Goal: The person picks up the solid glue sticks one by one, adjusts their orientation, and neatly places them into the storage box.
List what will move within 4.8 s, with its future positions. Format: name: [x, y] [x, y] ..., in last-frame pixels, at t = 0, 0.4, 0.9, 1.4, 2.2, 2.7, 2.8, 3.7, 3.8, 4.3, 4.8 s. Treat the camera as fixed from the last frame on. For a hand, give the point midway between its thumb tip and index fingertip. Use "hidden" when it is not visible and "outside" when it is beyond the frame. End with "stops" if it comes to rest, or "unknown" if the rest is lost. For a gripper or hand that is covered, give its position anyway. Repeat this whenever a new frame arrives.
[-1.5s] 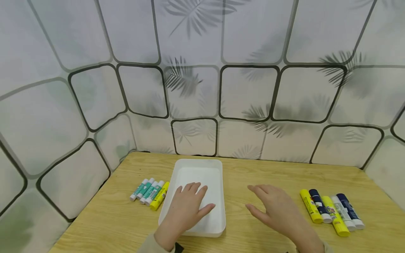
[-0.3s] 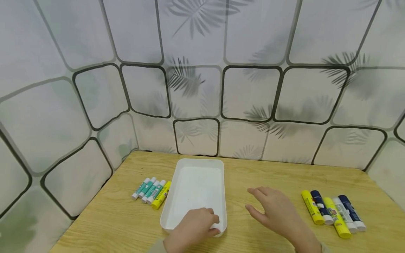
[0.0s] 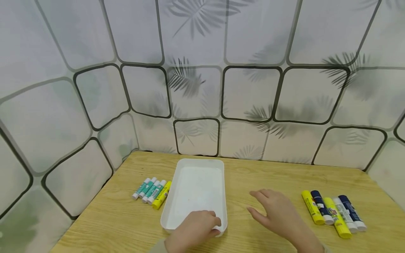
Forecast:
white rectangular plastic tray: [196, 196] [197, 195] [198, 195] [205, 194] [218, 199] [226, 204] stops
left hand: [219, 231] [220, 234] [217, 235] [216, 237] [215, 246] outside outside outside outside stops
right hand: [248, 202] [254, 205] [255, 204] [256, 203] [258, 203] [259, 205] [259, 205] [262, 213] stops

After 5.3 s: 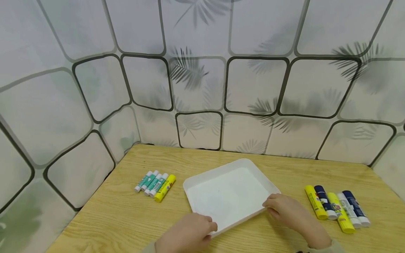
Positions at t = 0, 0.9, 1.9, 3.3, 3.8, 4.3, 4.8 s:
white rectangular plastic tray: [232, 197] [236, 188] [238, 188] [240, 192] stops
left hand: [211, 237] [209, 214] [207, 211] [207, 215] [207, 217] [210, 219] [212, 220]
right hand: [265, 210] [265, 209] [264, 216] [267, 221] stops

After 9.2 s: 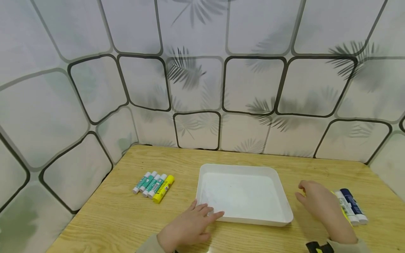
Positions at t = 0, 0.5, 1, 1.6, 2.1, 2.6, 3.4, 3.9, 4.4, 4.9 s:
yellow glue stick: [314, 200] [314, 200] [314, 200] [314, 200] [312, 200] [309, 200] [306, 200] [304, 201] [303, 196] [300, 183]
right hand: [296, 193] [302, 194] [308, 195] [311, 201] [311, 201] unknown

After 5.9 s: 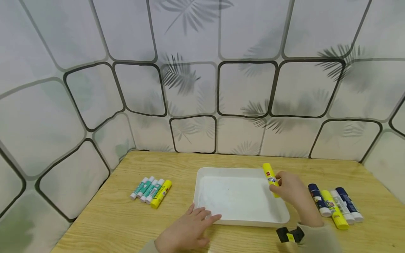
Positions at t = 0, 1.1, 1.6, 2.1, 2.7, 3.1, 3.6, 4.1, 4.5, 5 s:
yellow glue stick: [272, 181] [260, 193] [259, 195] [259, 196] [260, 196] [263, 197] [268, 197] [273, 198] stops
right hand: [273, 184] [261, 196] [261, 199] [261, 199] [261, 195] [264, 193] [266, 192] [268, 191] stops

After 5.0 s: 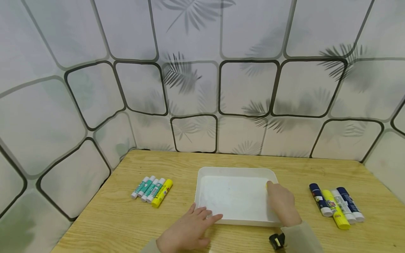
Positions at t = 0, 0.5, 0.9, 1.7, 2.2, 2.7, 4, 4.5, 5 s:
right hand: [270, 190] [270, 194] [269, 194] [268, 195] [270, 190] [277, 190] [310, 188] unknown

